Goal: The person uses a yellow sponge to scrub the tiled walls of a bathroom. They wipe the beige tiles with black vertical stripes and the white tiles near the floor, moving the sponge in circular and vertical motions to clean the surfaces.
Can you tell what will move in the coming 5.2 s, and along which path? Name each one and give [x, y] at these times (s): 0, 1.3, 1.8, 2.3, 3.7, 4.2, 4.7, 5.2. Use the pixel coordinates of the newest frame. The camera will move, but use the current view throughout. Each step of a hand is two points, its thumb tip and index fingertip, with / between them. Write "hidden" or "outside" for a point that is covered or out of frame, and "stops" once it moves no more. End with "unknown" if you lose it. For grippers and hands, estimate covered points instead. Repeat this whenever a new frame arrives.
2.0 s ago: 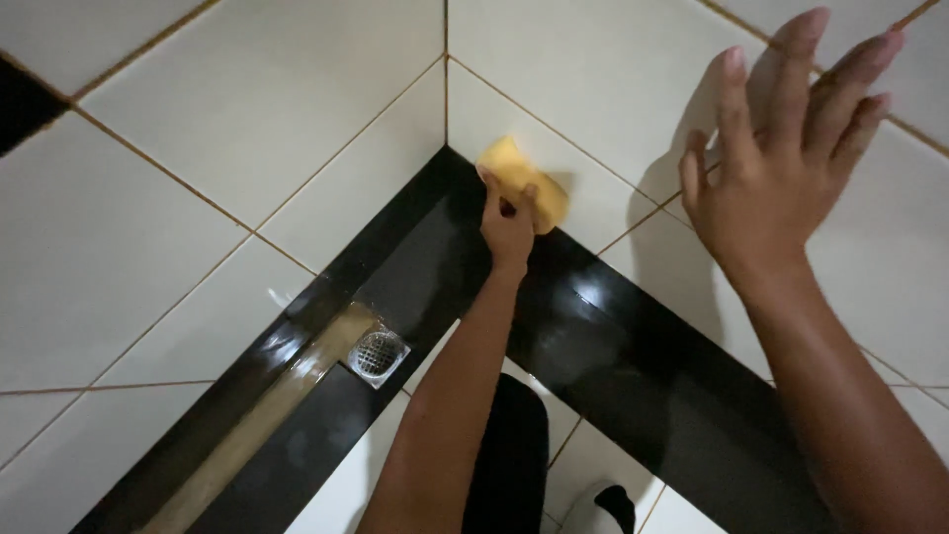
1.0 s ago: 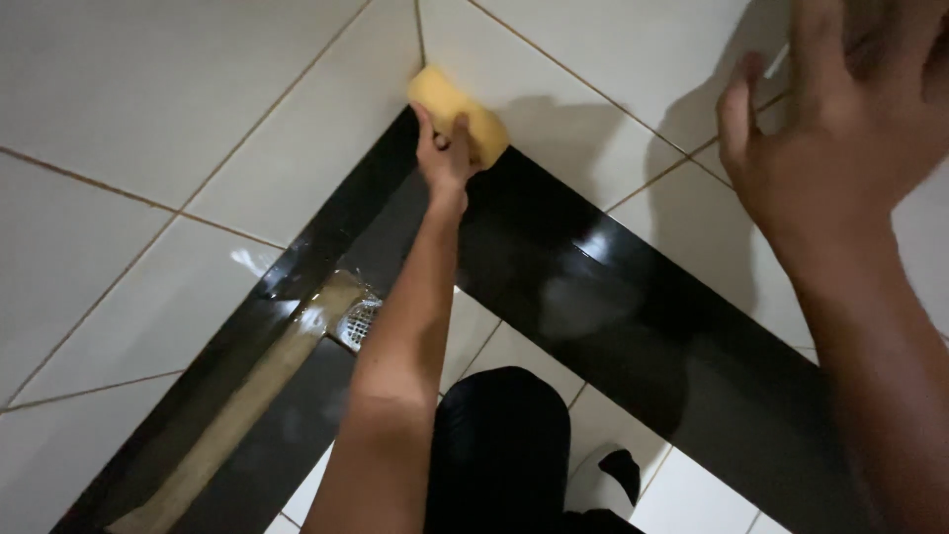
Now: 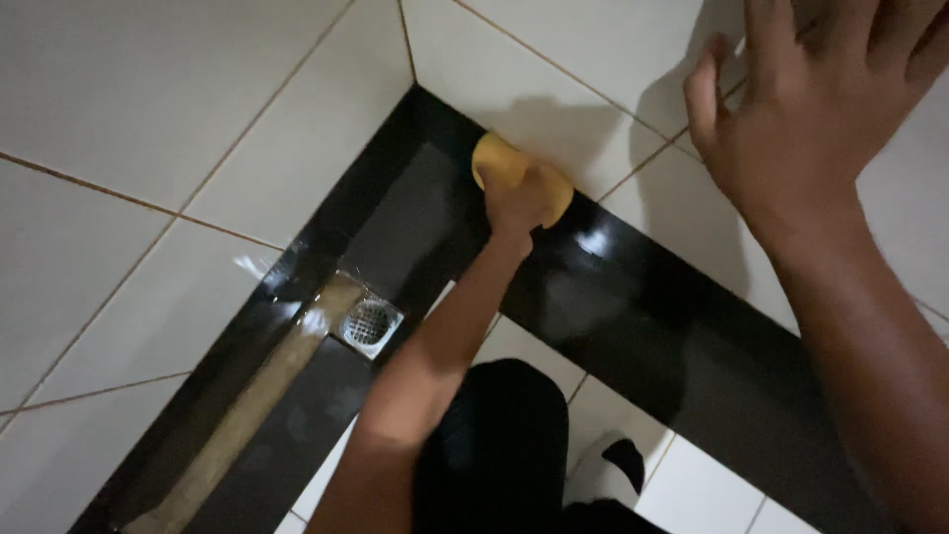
yellow sponge: [523, 177] [524, 69] outside outside outside outside outside outside
left hand: [535, 172]/[504, 162] [537, 69]/[481, 33] outside outside outside outside [651, 17]/outside [648, 9]/outside
right hand: [740, 27]/outside [763, 16]/outside [763, 28]/outside [735, 41]/outside outside outside [691, 18]/outside [679, 6]/outside

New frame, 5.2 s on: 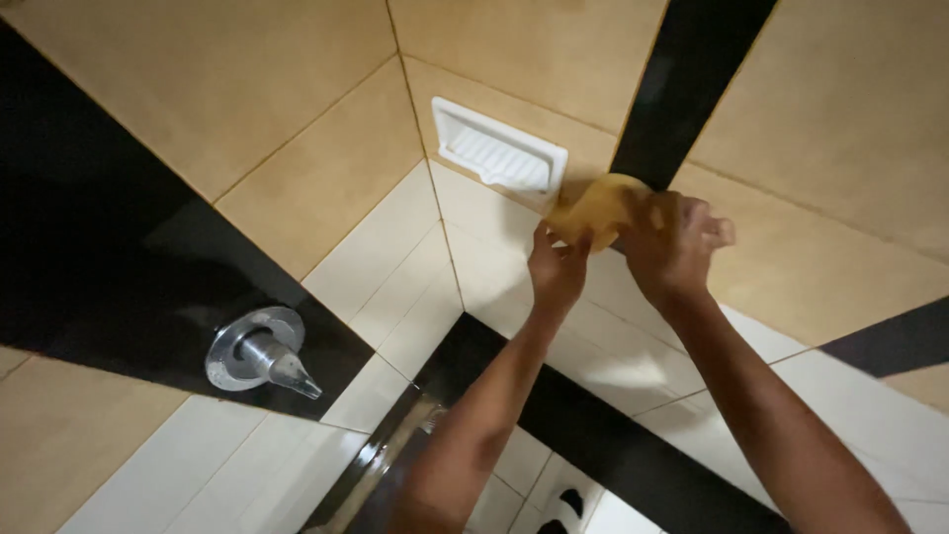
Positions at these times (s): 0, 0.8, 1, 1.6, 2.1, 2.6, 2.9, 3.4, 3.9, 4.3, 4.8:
yellow sponge: [601, 211] [543, 163] [534, 172] [515, 154] [553, 131] outside outside outside outside outside outside
left hand: [596, 231]/[551, 217] [546, 181]/[492, 160] [540, 185]/[502, 168] [500, 186]/[504, 174] [545, 161]/[547, 165] outside/[567, 36] [537, 52]/outside outside outside outside outside
right hand: [616, 231]/[639, 209] [550, 184]/[572, 147] [552, 181]/[562, 155] [531, 153]/[530, 136] [560, 154]/[555, 102] outside [529, 20]/outside outside outside outside outside

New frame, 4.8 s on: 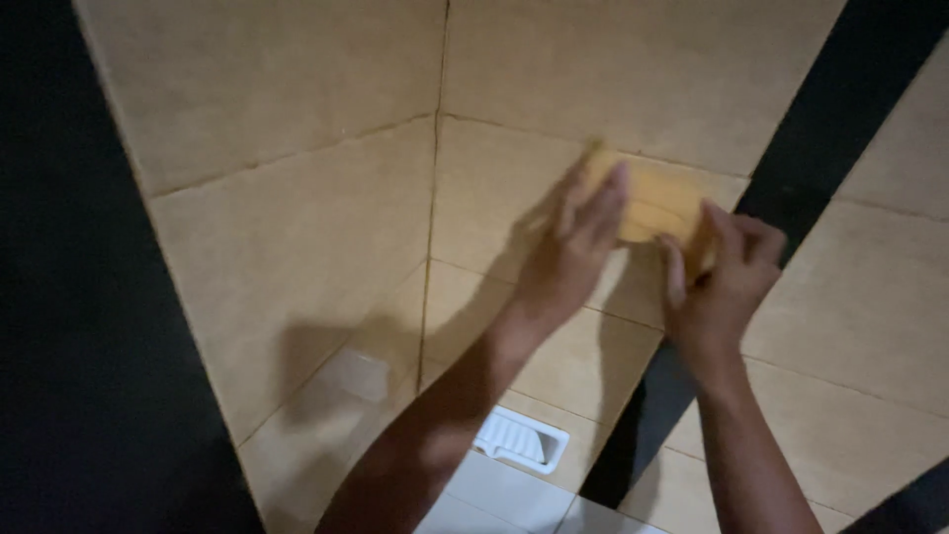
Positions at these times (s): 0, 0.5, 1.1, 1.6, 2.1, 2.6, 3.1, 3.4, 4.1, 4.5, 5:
yellow sponge: [649, 200] [727, 169] [759, 178] [840, 201] [856, 204] outside [904, 210] [762, 180] [527, 143] [474, 140] [430, 96]
left hand: [604, 225]/[620, 185] [676, 204]/[708, 156] [738, 200]/[761, 176] [795, 235]/[825, 200] [803, 235]/[838, 199] [892, 262]/[928, 223] [823, 256]/[874, 195] [685, 212]/[730, 157] [475, 178]/[497, 125] [439, 164]/[449, 128] [389, 125]/[395, 83]
right hand: [663, 235]/[703, 201] [762, 216]/[784, 183] [810, 190]/[805, 198] [885, 227]/[899, 213] [895, 237]/[928, 203] outside [934, 254]/outside [779, 219]/[823, 182] [541, 175]/[563, 143] [487, 173]/[504, 148] [449, 114]/[457, 98]

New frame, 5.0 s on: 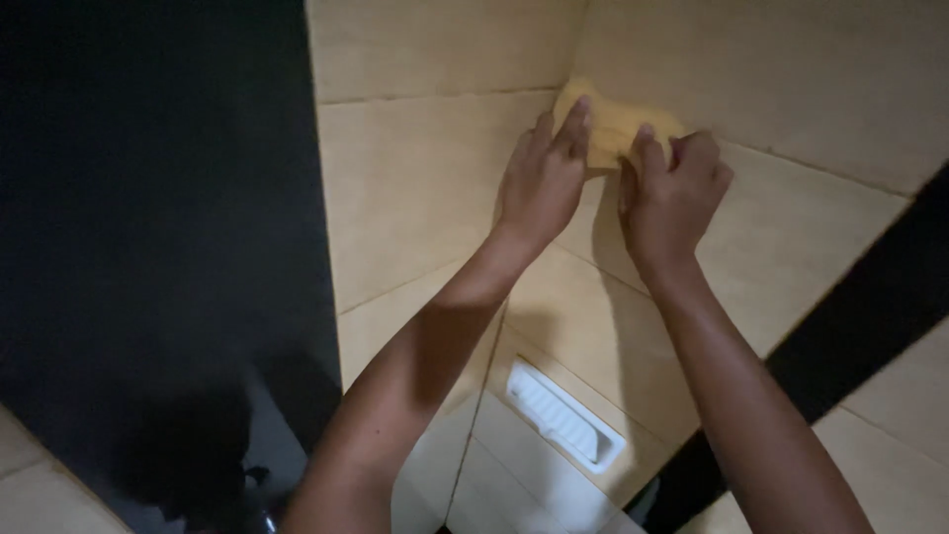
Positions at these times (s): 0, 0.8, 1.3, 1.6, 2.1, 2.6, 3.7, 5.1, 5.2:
yellow sponge: [617, 129] [544, 171] [515, 86] [499, 118] [473, 213] [494, 132] [471, 123] [405, 324] [398, 327]
left hand: [569, 154]/[584, 115] [517, 173]/[526, 136] [475, 112]/[507, 50] [466, 166]/[494, 82] [452, 236]/[466, 193] [468, 182]/[487, 133] [433, 154]/[443, 101] [375, 352]/[385, 326] [371, 359]/[382, 333]
right hand: [634, 147]/[648, 133] [537, 202]/[565, 177] [479, 167]/[512, 117] [467, 206]/[496, 151] [452, 281]/[473, 236] [468, 247]/[494, 196] [452, 173]/[484, 124] [410, 332]/[450, 307] [405, 336]/[446, 307]

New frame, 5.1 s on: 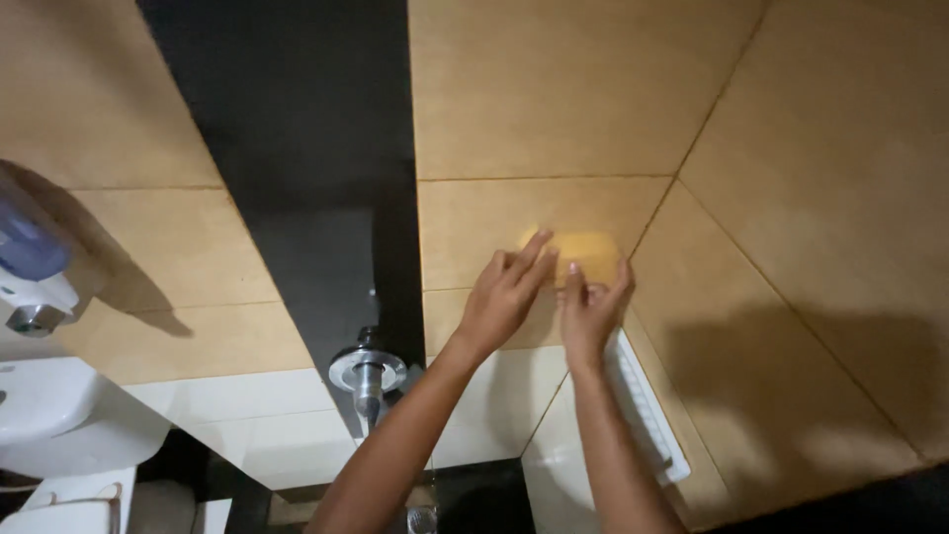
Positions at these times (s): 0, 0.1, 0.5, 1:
yellow sponge: [574, 257] [566, 257] [591, 238] [568, 313]
left hand: [539, 271]/[556, 250] [534, 276]/[552, 256] [562, 252]/[578, 236] [542, 347]/[548, 316]
right hand: [576, 266]/[622, 256] [570, 268]/[618, 255] [595, 255]/[646, 240] [569, 333]/[612, 319]

